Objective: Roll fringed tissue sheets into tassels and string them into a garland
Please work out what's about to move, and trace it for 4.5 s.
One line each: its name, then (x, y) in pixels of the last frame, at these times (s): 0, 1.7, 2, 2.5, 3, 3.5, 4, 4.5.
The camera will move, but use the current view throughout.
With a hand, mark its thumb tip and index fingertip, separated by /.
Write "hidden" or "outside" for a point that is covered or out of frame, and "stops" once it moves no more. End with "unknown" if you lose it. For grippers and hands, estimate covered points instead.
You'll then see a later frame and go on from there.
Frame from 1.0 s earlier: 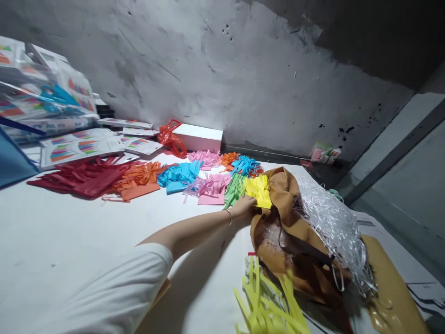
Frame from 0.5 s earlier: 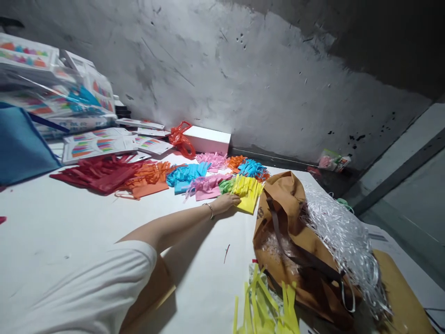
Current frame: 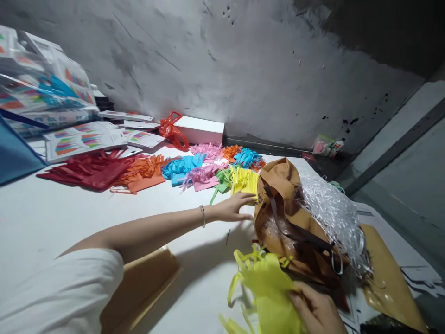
yellow fringed tissue sheet: hidden outside outside (219, 300) (153, 330) (174, 324) (168, 325) outside
left hand: (251, 222)/(260, 204) (130, 296)/(149, 299) (143, 307)/(194, 331) outside outside outside outside outside

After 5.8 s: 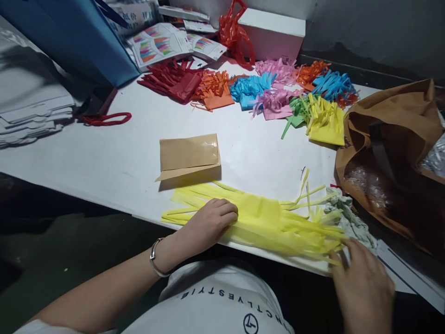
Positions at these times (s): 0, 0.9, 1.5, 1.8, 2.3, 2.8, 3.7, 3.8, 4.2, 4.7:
yellow fringed tissue sheet: (256, 225) (259, 208) (250, 206) (250, 206) (258, 207) (260, 206) (257, 211) stops
left hand: (230, 218)/(235, 225) (241, 199)/(234, 209) (198, 186)/(206, 188) (222, 206)/(235, 195) (242, 208)/(243, 211) (244, 196)/(238, 203) (242, 207)/(240, 211) (242, 206)/(239, 209) (241, 207)/(244, 211) (247, 207)/(245, 210)
right hand: (341, 254)/(344, 241) (279, 207)/(279, 201) (264, 221)/(256, 216) (264, 222)/(256, 217) (270, 218)/(266, 217) (273, 207)/(272, 203) (273, 217)/(271, 218) (273, 214)/(272, 217) (264, 215)/(260, 217) (263, 214)/(259, 216)

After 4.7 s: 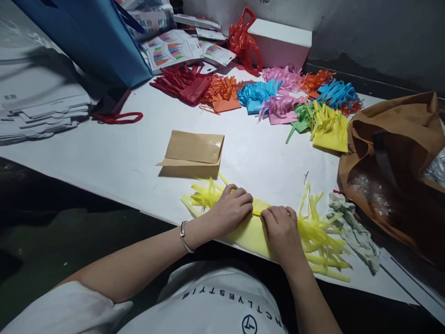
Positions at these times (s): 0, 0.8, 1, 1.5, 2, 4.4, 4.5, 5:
yellow fringed tissue sheet: (257, 212) (269, 213) (262, 211) (315, 203) (406, 294) (377, 296) (381, 299) (342, 279)
left hand: (250, 208)/(248, 212) (258, 214)/(254, 219) (257, 208)/(252, 212) (258, 234)/(264, 211) (251, 191)/(262, 196) (416, 218)/(408, 219) (419, 224)/(405, 225) (360, 250)/(339, 249)
right hand: (266, 216)/(262, 218) (276, 216)/(271, 218) (270, 216)/(264, 213) (368, 228)/(366, 222) (417, 322)/(405, 305) (398, 283)/(385, 283) (404, 286)/(391, 285) (349, 264)/(345, 262)

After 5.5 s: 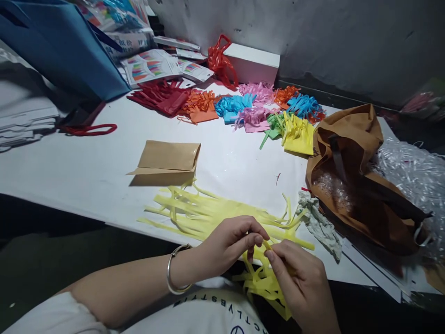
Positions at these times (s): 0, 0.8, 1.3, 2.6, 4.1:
yellow fringed tissue sheet: (264, 276) (252, 270) (250, 273) (247, 272) (244, 180)
yellow fringed tissue sheet: (219, 215) (219, 215) (219, 215) (219, 215) (222, 227)
left hand: (267, 237)/(265, 245) (254, 237)/(253, 249) (254, 243)/(257, 249) (247, 246)/(250, 247) (228, 179)/(238, 175)
right hand: (272, 254)/(267, 268) (261, 252)/(260, 267) (260, 253)/(255, 264) (259, 255)/(252, 256) (236, 251)/(229, 235)

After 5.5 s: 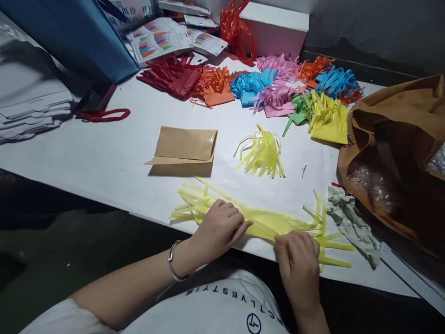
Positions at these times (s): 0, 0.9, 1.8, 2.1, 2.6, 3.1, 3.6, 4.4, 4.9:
left hand: (249, 222)/(239, 230) (243, 223)/(251, 218) (245, 205)/(236, 216) (248, 217)/(248, 217) (244, 216)/(241, 220) (244, 214)/(244, 218) (249, 220)/(250, 222) (250, 212)/(249, 217) (255, 219)/(249, 224)
right hand: (280, 238)/(278, 243) (266, 235)/(260, 230) (272, 221)/(269, 217) (262, 225)/(258, 223) (280, 230)/(278, 230) (265, 226)/(260, 226) (259, 224)/(256, 226) (278, 222)/(275, 225) (267, 227)/(262, 223)

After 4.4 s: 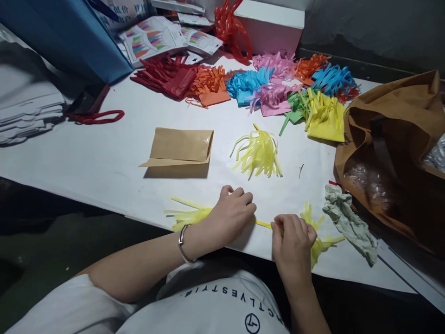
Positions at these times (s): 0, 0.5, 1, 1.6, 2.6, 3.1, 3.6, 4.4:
yellow fringed tissue sheet: (261, 224) (258, 222) (267, 279) (323, 288) (329, 250) (331, 260) (296, 267) (282, 273)
left hand: (248, 212)/(247, 218) (252, 220)/(246, 224) (291, 276)/(276, 263) (330, 262)/(331, 269) unknown
right hand: (275, 222)/(272, 225) (264, 227)/(259, 223) (290, 259)/(284, 258) (327, 267)/(338, 253) (346, 231)/(332, 232) (355, 247)/(345, 237) (307, 246)/(298, 248) (296, 256)/(285, 260)

